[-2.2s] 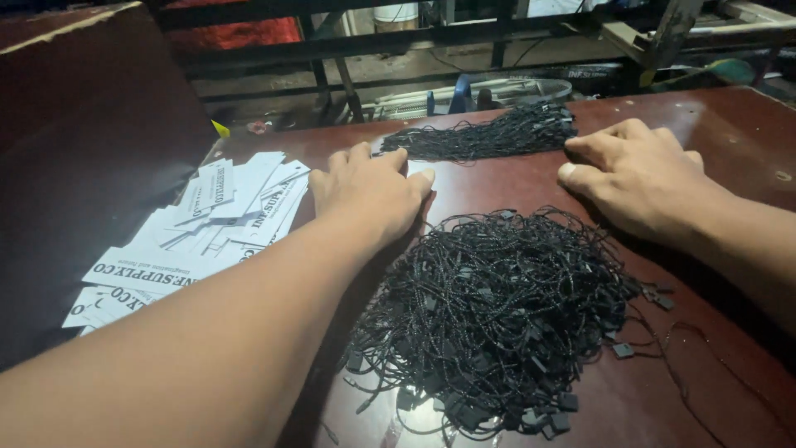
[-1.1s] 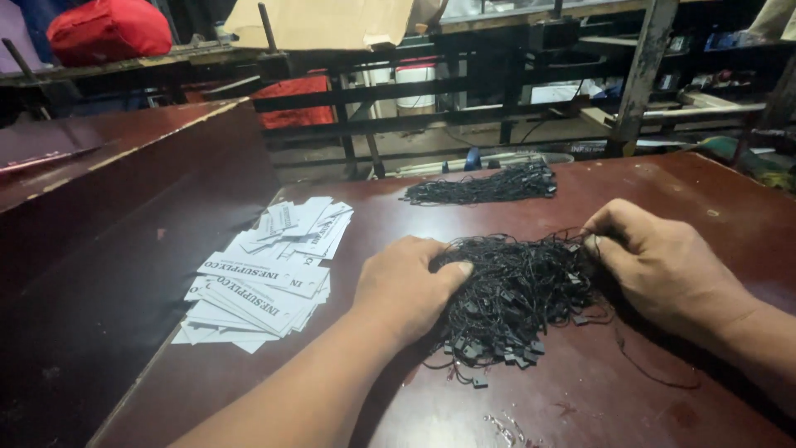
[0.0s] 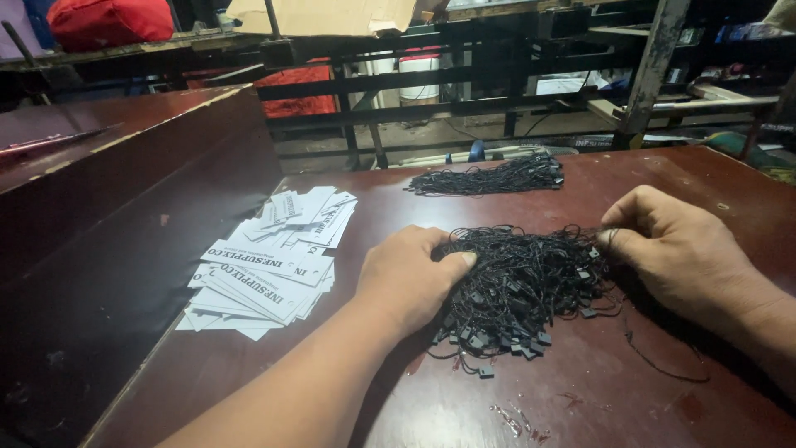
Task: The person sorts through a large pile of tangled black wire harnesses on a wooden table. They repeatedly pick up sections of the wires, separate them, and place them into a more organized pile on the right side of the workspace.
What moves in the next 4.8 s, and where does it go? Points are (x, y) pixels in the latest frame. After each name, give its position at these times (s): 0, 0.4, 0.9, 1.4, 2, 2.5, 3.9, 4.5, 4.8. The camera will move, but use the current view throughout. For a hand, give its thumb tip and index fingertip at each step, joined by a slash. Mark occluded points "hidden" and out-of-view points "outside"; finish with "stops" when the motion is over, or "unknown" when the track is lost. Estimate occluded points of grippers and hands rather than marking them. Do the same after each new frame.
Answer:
right hand: (604, 236)/(603, 239) (611, 234)/(607, 239) (600, 230)/(592, 236) (615, 230)/(591, 233) (610, 235)/(596, 228) (614, 228)/(596, 230) (604, 229)/(597, 235) (616, 223)/(609, 232) (622, 217)/(617, 226)

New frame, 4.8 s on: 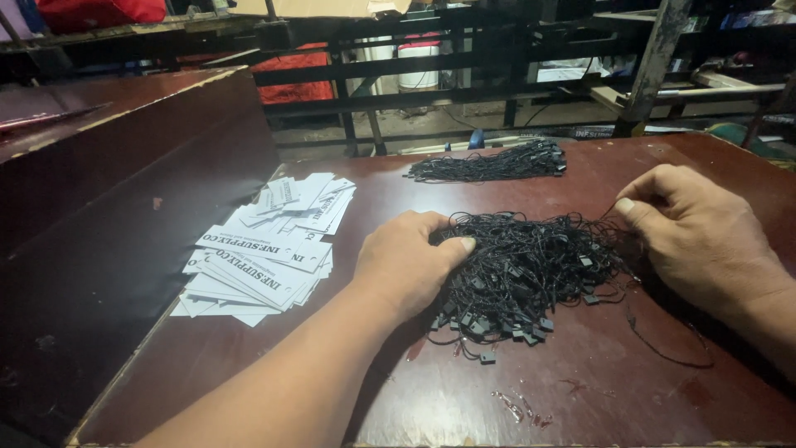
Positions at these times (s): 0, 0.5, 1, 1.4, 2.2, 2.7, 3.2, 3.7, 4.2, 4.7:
black tag string: hidden hidden hidden hidden (608, 213) (545, 189) (538, 216) (544, 209) (536, 213) (533, 210)
left hand: (472, 238)/(451, 226) (470, 239)/(453, 227) (470, 239)/(452, 226) (470, 239)/(453, 226) (464, 225)/(453, 215) (561, 209)/(568, 154) (494, 219)/(491, 231) (497, 231)/(491, 230) (486, 225)/(483, 237) (482, 222)/(473, 229)
right hand: (627, 203)/(621, 212) (628, 211)/(613, 205) (624, 217)/(605, 209) (622, 217)/(614, 209) (626, 205)/(616, 210) (548, 187)/(544, 174) (579, 199)/(570, 215) (602, 195)/(597, 205) (588, 208)/(582, 221) (585, 201)/(576, 215)

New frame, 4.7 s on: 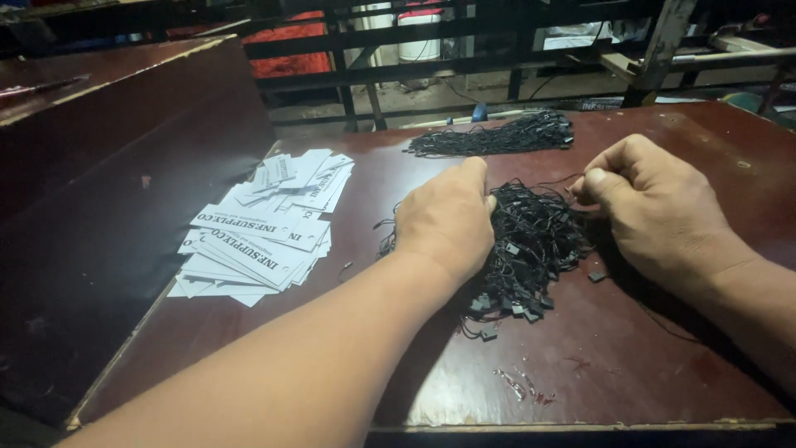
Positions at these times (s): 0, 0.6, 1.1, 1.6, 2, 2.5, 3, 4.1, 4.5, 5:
tangled pile of black tag strings: (512, 246) (517, 239) (518, 242) (501, 244) (475, 238) (460, 236) (485, 232) (458, 233) (474, 237) (471, 236)
black tag string: (539, 183) (560, 155) (551, 157) (551, 148) (554, 135) (555, 135) (551, 167) (566, 93) (541, 156) (553, 129)
left hand: (485, 197)/(475, 205) (509, 133)/(502, 151) (497, 150)/(492, 159) (485, 128)/(482, 132) (486, 111)/(479, 121) (478, 114)/(481, 118) (468, 188)/(468, 196) (506, 43)/(499, 55) (458, 169)/(457, 178) (462, 103)/(464, 109)
right hand: (595, 173)/(584, 188) (614, 158)/(608, 167) (610, 154)/(600, 171) (618, 153)/(608, 171) (626, 152)/(613, 166) (629, 152)/(616, 170) (634, 150)/(620, 167) (631, 140)/(632, 146) (638, 145)/(629, 157) (649, 145)/(636, 157)

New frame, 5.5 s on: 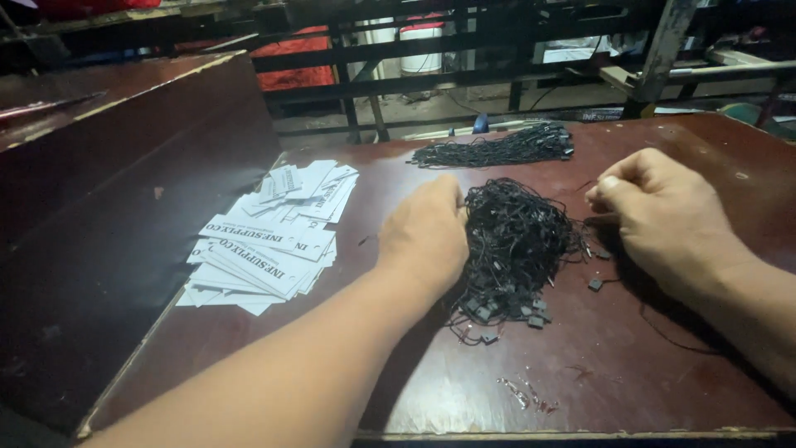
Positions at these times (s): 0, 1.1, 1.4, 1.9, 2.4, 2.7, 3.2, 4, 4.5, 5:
black tag string: (535, 193) (517, 183) (508, 201) (506, 186) (502, 193) (500, 193) (498, 197) (503, 178) (496, 162) hidden
left hand: (460, 209)/(453, 217) (428, 195)/(431, 209) (463, 212)/(457, 222) (424, 183)/(428, 193) (424, 192)/(426, 199) (398, 191)/(416, 192) (430, 205)/(427, 210) (428, 186)/(432, 186) (441, 174)/(427, 161) (425, 164)/(398, 150)
right hand: (604, 185)/(597, 195) (600, 176)/(597, 185) (537, 224)/(557, 229) (592, 179)/(586, 196) (572, 186)/(575, 193) (586, 178)/(580, 182) (581, 198)/(562, 196) (581, 174)/(571, 173) (563, 171)/(563, 159) (574, 176)/(577, 143)

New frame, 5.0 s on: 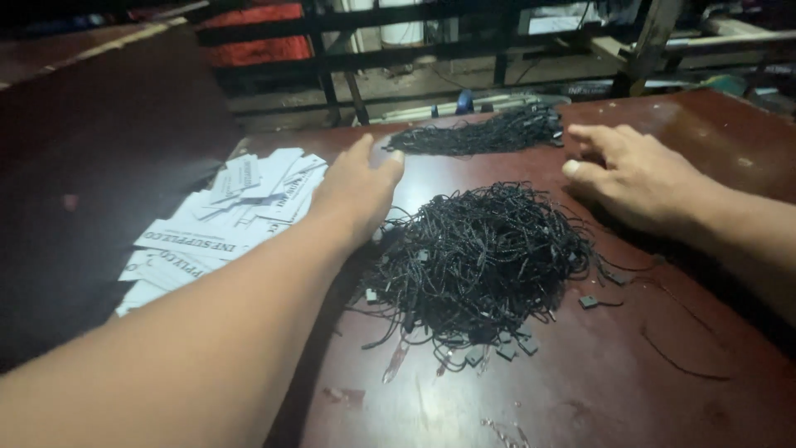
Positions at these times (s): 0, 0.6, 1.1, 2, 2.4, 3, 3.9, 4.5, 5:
black tag string: hidden hidden hidden (599, 212) (571, 196) (549, 166) (535, 199) (554, 153) (555, 155)
left hand: (397, 154)/(368, 136) (435, 220)/(409, 209) (417, 215)/(401, 206) (416, 206)/(408, 221) (514, 157)/(474, 117) (550, 200)/(485, 119) (488, 216)/(484, 226) (483, 134)/(488, 127) (474, 154)/(480, 156)
right hand: (565, 166)/(568, 126) (585, 238)/(568, 231) (608, 208)/(608, 199) (623, 197)/(608, 198) (588, 172)/(580, 175) outside/(596, 53) (575, 176)/(571, 193) (603, 169)/(601, 184) (628, 159)/(625, 172)

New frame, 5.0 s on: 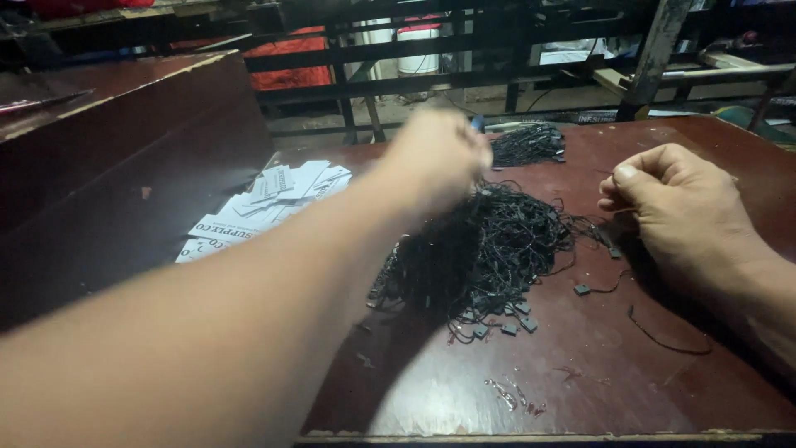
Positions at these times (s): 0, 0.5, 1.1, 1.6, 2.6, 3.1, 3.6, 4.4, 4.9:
tangled pile of black tag strings: (479, 251) (470, 252) (458, 248) (472, 246) (466, 251) (475, 248) (474, 252) (484, 252) (488, 251)
black tag string: (553, 163) (545, 177) (562, 126) (555, 184) (550, 157) (546, 158) (538, 166) (573, 212) (567, 215)
left hand: (484, 160)/(489, 163) (457, 194)/(464, 195) (480, 89)/(492, 89) (452, 208)/(466, 213) (447, 141)/(458, 143) (439, 165)/(445, 150) (438, 151)/(443, 145) (457, 213)/(460, 222) (480, 212)/(471, 212)
right hand: (617, 168)/(615, 178) (623, 166)/(617, 178) (626, 163)/(622, 179) (655, 156)/(651, 163) (651, 158)/(646, 164) (636, 160)/(631, 171) (624, 165)/(622, 177) (602, 187)/(600, 194) (595, 192)/(586, 195)

